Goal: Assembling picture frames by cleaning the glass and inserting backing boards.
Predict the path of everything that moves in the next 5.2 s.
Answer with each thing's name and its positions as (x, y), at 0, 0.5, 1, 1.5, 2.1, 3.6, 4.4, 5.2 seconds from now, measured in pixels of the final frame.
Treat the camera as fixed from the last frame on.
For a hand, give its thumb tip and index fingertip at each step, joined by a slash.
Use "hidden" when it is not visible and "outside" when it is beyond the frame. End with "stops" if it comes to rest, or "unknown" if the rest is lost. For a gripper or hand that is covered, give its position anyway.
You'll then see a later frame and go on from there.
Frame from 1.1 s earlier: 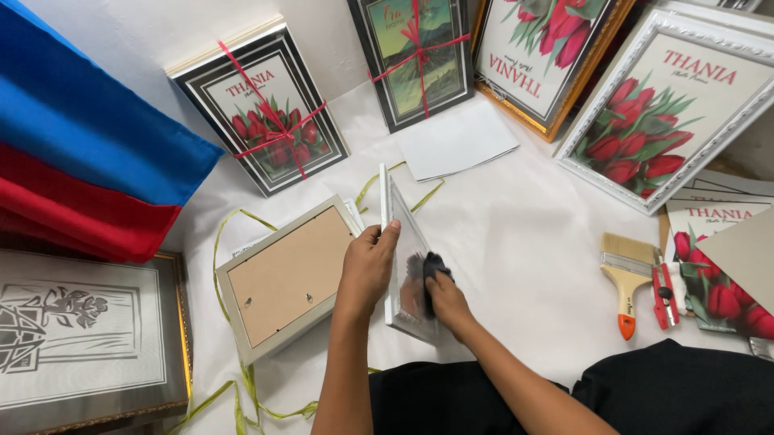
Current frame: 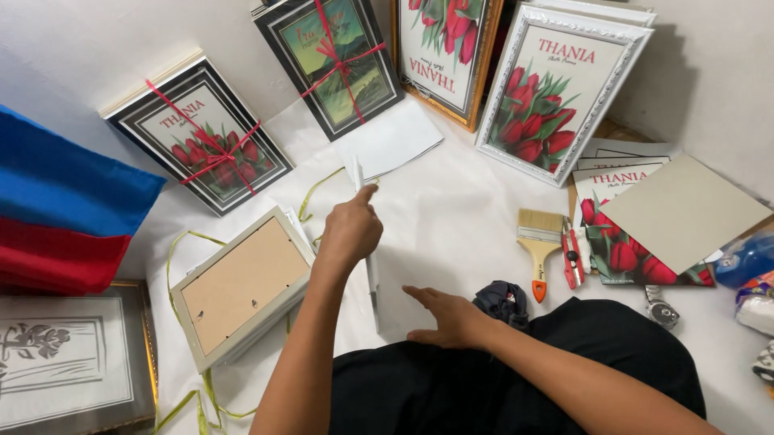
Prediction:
silver picture frame with brown backing: (369, 260) (399, 254) (401, 238) (416, 214) (408, 199) (537, 107) (539, 121) (535, 121)
left hand: (368, 211)/(374, 191) (416, 208)/(415, 203) (406, 171)/(405, 157) (389, 217)/(363, 223) (391, 246)/(403, 264) (464, 302)/(440, 271) (464, 307)/(440, 276) (464, 312)/(440, 278)
right hand: (408, 336)/(411, 288) (393, 306)/(409, 311) (411, 280)/(417, 291) (436, 251)/(440, 252) (451, 241)/(450, 238) (556, 112)/(563, 113) (559, 117)/(602, 100) (589, 86)/(637, 29)

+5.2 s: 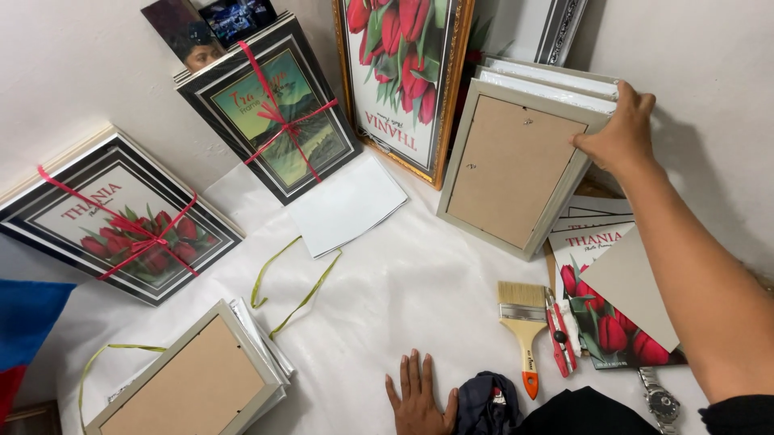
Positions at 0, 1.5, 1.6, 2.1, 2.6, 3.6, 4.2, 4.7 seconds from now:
silver picture frame with brown backing: (514, 168) (522, 170) (524, 168) (531, 172) stops
dark cleaning cloth: (487, 404) (487, 404) (487, 404) (487, 404) (481, 401) (555, 321) (569, 342) (573, 345)
silver picture frame with brown backing: (185, 384) (185, 384) (185, 384) (185, 384) (185, 384) (202, 409) (200, 398) (176, 410)
left hand: (456, 392)/(426, 357) (461, 391)/(432, 356) (460, 390)/(432, 357) (437, 387)/(427, 370) (405, 433)/(403, 421) (257, 412)/(270, 407) (231, 395)/(245, 390) (199, 408)/(205, 396)
right hand: (575, 141)/(623, 81) (578, 141)/(628, 79) (584, 138)/(642, 64) (448, 396)/(451, 351) (485, 427)/(491, 400) (580, 354)/(593, 326) (575, 377)/(584, 356) (567, 393)/(574, 364)

